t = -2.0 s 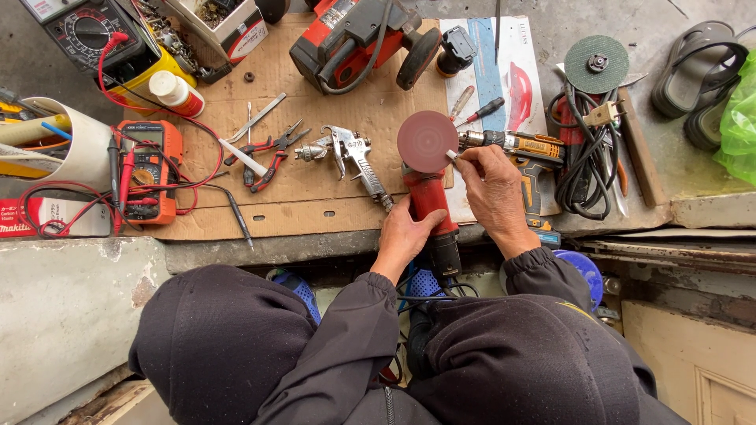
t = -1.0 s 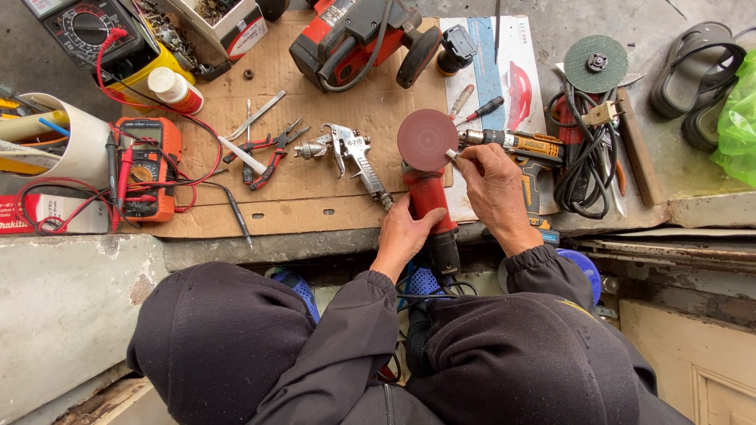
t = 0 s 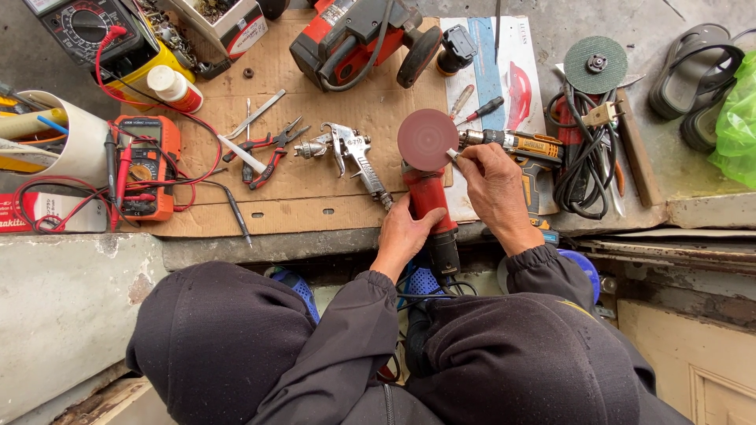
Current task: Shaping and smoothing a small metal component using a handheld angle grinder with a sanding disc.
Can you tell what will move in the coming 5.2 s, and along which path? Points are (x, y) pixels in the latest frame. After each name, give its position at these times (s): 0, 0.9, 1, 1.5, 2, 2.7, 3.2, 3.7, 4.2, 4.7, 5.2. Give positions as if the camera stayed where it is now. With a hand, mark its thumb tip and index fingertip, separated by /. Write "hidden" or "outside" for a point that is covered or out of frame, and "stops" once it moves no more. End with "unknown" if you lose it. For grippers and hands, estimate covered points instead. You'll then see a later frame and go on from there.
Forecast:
small silvery-white cylindrical component: (452, 153) (453, 153) (453, 153) (453, 153) (453, 153) (453, 152) (480, 155) (495, 165) (484, 164) (494, 188) (453, 157)
right hand: (459, 160)/(460, 161) (461, 159)/(461, 160) (461, 159)/(461, 161) (460, 158)/(461, 161) (460, 159)/(460, 162) (458, 159)/(458, 164) (484, 164)/(479, 168) (501, 178)/(499, 174) (492, 178)/(496, 166) (497, 189)/(496, 184) (462, 163)/(463, 159)

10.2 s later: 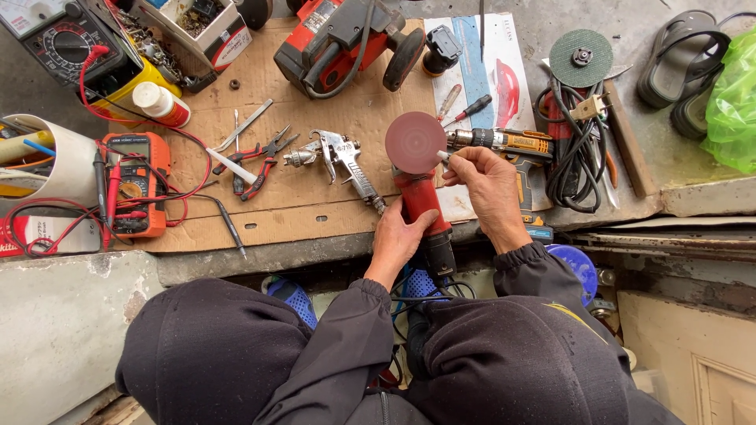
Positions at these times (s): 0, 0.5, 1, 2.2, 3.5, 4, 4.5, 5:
small silvery-white cylindrical component: (443, 155) (439, 156) (435, 158) (433, 160) (437, 161) (458, 170) (488, 207) (472, 272)
right hand: (452, 159)/(453, 156) (448, 159)/(448, 159) (447, 160)/(446, 164) (445, 163)/(443, 171) (448, 165)/(441, 175) (463, 174)/(463, 168) (493, 219)/(491, 217) (480, 280)/(477, 282)

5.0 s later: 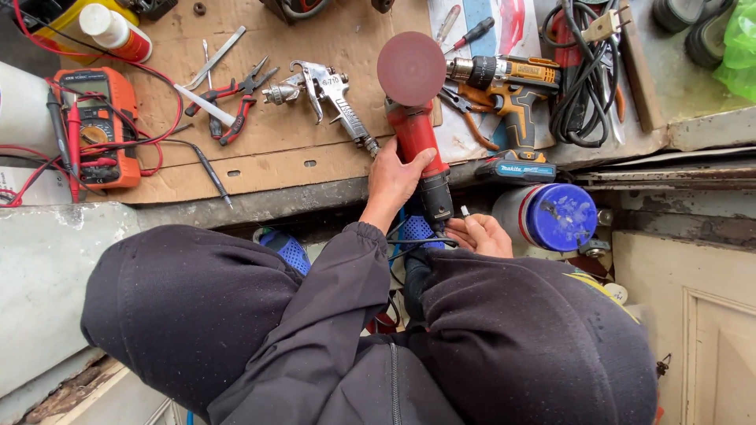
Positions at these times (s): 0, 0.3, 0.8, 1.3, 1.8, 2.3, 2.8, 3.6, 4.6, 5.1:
small silvery-white cylindrical component: (465, 211) (468, 210) (487, 184) (505, 143) (462, 155) (298, 299) (223, 257) (236, 250) (252, 245) (242, 242)
red angle grinder with sanding disc: (416, 136) (414, 135) (413, 131) (415, 128) (395, 150) stops
left hand: (434, 153)/(406, 140) (432, 153)/(404, 141) (433, 150)/(401, 137) (435, 162)/(401, 141) (476, 216)/(448, 134) (270, 323)/(293, 284) (218, 272)/(229, 244) (242, 282)/(232, 265) (250, 272)/(230, 248) (233, 261)/(247, 228)
right hand: (474, 219)/(471, 221) (475, 220)/(472, 222) (493, 194)/(495, 192) (511, 156)/(514, 146) (464, 159)/(484, 145) (323, 319)/(318, 294) (242, 282)/(242, 274) (268, 257)/(251, 249) (281, 232)/(267, 222) (274, 253)/(271, 242)

